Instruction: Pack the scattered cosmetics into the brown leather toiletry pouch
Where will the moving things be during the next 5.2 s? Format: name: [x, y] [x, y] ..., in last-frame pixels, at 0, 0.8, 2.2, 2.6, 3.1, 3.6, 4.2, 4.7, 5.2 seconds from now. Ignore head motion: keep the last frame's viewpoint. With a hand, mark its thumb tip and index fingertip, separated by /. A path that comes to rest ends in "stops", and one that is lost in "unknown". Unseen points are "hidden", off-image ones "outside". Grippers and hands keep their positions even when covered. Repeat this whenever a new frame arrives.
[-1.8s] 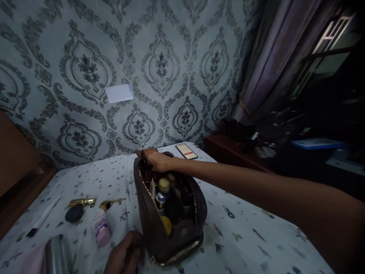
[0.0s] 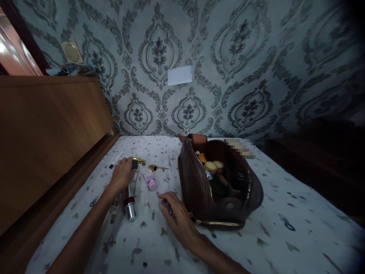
white tube with black cap: [117, 160] [117, 160] [117, 160] [116, 159] [114, 161] [128, 169] [155, 184] [157, 189] [152, 188]
small round black jar: [135, 164] [133, 164] [136, 175] stops
left hand: [134, 169]/[134, 163] [137, 168]/[139, 163] [150, 185]/[152, 187] [117, 162]/[119, 160] [113, 163]/[112, 166] unknown
right hand: [162, 204]/[158, 200] [164, 206]/[159, 205] [164, 207]/[160, 211] [164, 208]/[159, 211] [165, 212]/[161, 213] [164, 211]/[160, 210] [163, 202]/[162, 212] [160, 204]/[159, 211] [161, 206]/[162, 209]

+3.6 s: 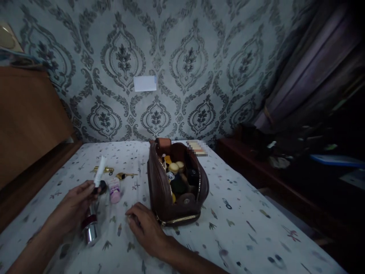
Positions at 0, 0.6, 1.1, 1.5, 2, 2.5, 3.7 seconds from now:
white tube with black cap: [85, 181] [113, 194] [114, 200] [109, 200] [117, 208] [118, 201] [126, 174]
right hand: [129, 220]/[124, 221] [126, 212]/[126, 222] [124, 214]/[123, 222] [125, 216]/[127, 219] [125, 228]/[128, 222] [122, 232]/[124, 218] [144, 210]/[140, 210]

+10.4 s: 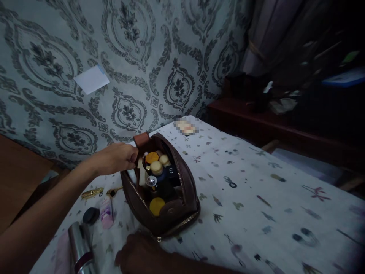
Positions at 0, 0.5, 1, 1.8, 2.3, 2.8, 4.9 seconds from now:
left hand: [132, 164]/[131, 164] [132, 170]/[132, 169] [131, 162]/[131, 166] [125, 158]/[128, 159] [127, 153]/[130, 156] [100, 181]/[106, 178] [126, 167]/[123, 174]
right hand: outside/[120, 268] [125, 273]/[124, 269] [124, 271]/[123, 268] [125, 266]/[126, 267] [125, 271]/[122, 265] [125, 272]/[118, 271] unknown

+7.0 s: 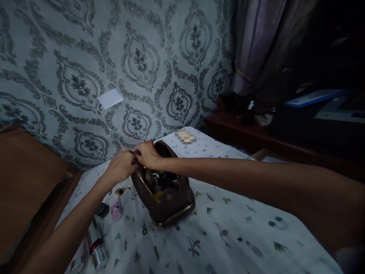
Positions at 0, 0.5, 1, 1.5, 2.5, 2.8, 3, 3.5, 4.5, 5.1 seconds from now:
left hand: [134, 165]/[134, 168] [138, 162]/[138, 165] [136, 165]/[137, 169] [138, 166]/[137, 172] [136, 158]/[139, 160] [130, 159]/[134, 156] [128, 162]/[132, 158] [107, 173]/[110, 168] [113, 198]/[115, 188] [73, 245]/[74, 231]
right hand: [138, 156]/[135, 157] [141, 157]/[137, 156] [140, 155]/[136, 154] [142, 158]/[136, 158] [134, 157]/[138, 155] [135, 156]/[138, 155] [136, 156]/[139, 156] [141, 160]/[136, 159] [123, 225]/[122, 221] [114, 223]/[111, 218]

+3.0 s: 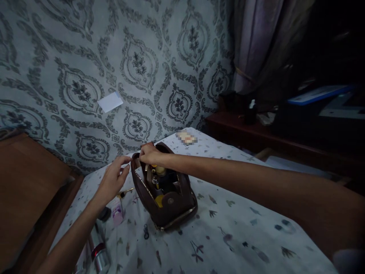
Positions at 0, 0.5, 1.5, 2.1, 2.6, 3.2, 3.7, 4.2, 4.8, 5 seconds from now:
left hand: [128, 165]/[133, 161] [108, 177]/[111, 171] [115, 201]/[117, 191] [75, 250]/[76, 235] [90, 233]/[91, 220] [116, 201]/[120, 194] [118, 201]/[119, 200] stops
right hand: [136, 158]/[140, 158] [141, 163]/[137, 162] [125, 229]/[124, 225] [115, 227]/[113, 222] [117, 226]/[110, 218] [127, 233]/[120, 226] [130, 236]/[120, 228] [130, 237]/[121, 227] stops

